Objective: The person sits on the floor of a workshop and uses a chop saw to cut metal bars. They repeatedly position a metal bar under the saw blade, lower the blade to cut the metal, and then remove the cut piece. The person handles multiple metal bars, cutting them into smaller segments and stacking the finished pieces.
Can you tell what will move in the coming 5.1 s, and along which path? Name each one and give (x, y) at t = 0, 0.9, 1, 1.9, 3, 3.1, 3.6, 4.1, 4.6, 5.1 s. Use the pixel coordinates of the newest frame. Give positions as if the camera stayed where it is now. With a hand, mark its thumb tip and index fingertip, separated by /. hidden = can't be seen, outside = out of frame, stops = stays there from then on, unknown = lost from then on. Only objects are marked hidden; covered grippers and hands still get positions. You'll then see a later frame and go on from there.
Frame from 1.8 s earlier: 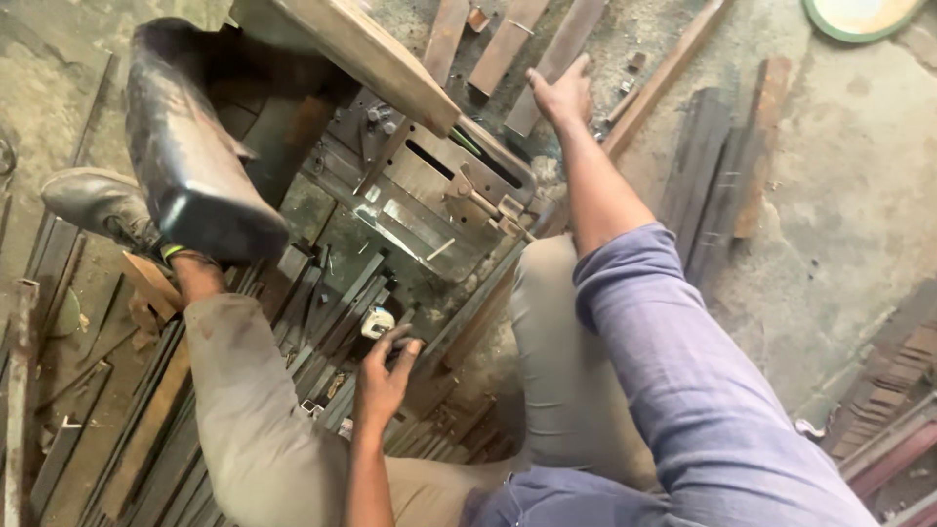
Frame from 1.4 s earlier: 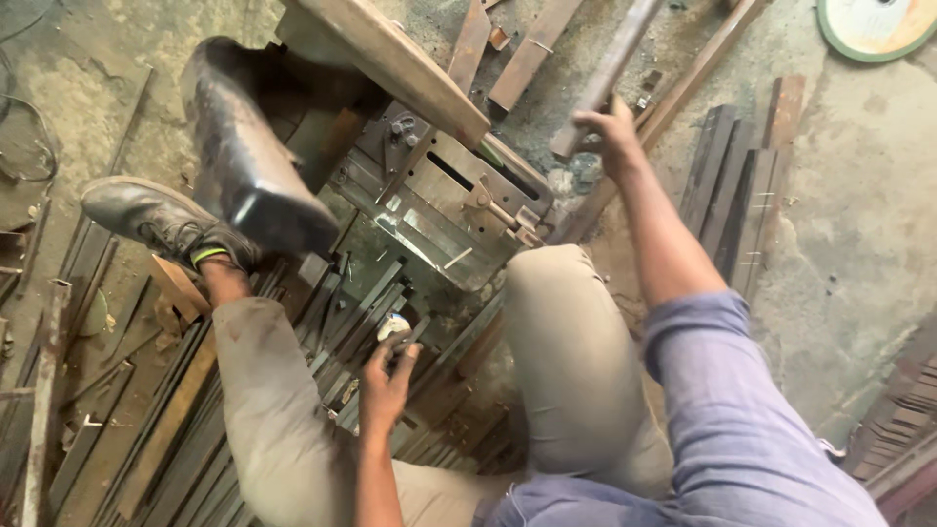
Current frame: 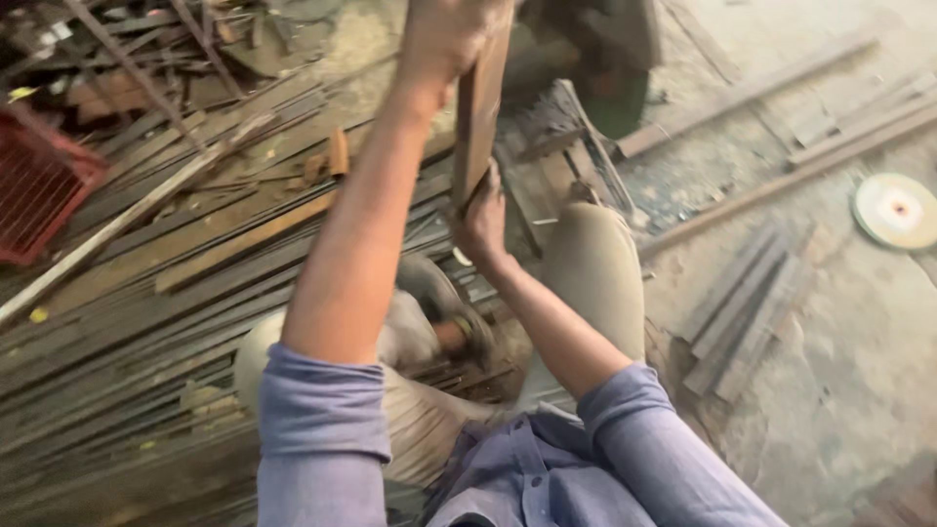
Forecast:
long rusty rectangular steel tube with pale patch: (480, 95) (485, 168) (495, 164) (333, 134) (406, 117) (404, 106) (622, 163) (716, 217) (732, 234) (732, 237)
chop saw head with green blade: (578, 44) (578, 44) (578, 44) (578, 44) (578, 44) (578, 44) (578, 44) (578, 44) (562, 21) (563, 21)
left hand: outside (427, 189)/(432, 215) (429, 194)/(424, 224) (193, 100)/(262, 84) (370, 104)/(370, 96) (432, 106)/(425, 104) (609, 114)/(608, 95) (582, 39)/outside (580, 31)/outside (567, 27)/outside
right hand: (440, 209)/(488, 160) (456, 182)/(475, 165) (456, 173)/(481, 163) (421, 209)/(446, 154) (582, 177)/(586, 149) (623, 207)/(629, 179) (666, 281)/(662, 275) (695, 282)/(661, 287) (662, 295)/(703, 291) (661, 294)/(709, 288)

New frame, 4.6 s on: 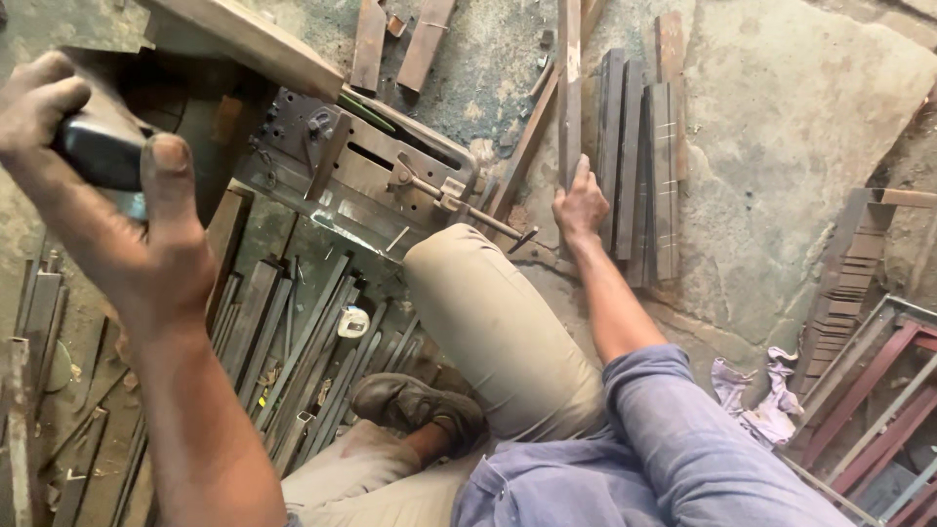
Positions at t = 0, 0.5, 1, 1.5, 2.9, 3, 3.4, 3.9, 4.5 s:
rusty rectangular steel tube: (427, 41) (427, 41) (427, 41) (437, 20) (342, 236) (330, 246) (311, 273) (15, 497) (348, 231)
chop saw head with green blade: (183, 88) (186, 82) (199, 64) (205, 17) (178, 182) stops
left hand: (184, 169)/(92, 110) (169, 165)/(65, 110) (149, 89)/(122, 86) (168, 63)/(157, 81) (334, 272)/(327, 227) (320, 291)/(308, 252) (280, 361)/(283, 344) outside (323, 332)/(319, 311)
right hand: (558, 186)/(588, 153) (557, 188)/(591, 150) (448, 95)/(453, 50) (424, 76)/(436, 51) (330, 407)/(326, 373) (354, 398)/(347, 358) (327, 359)/(330, 306) (169, 392)/(137, 365) (319, 317)/(314, 304)

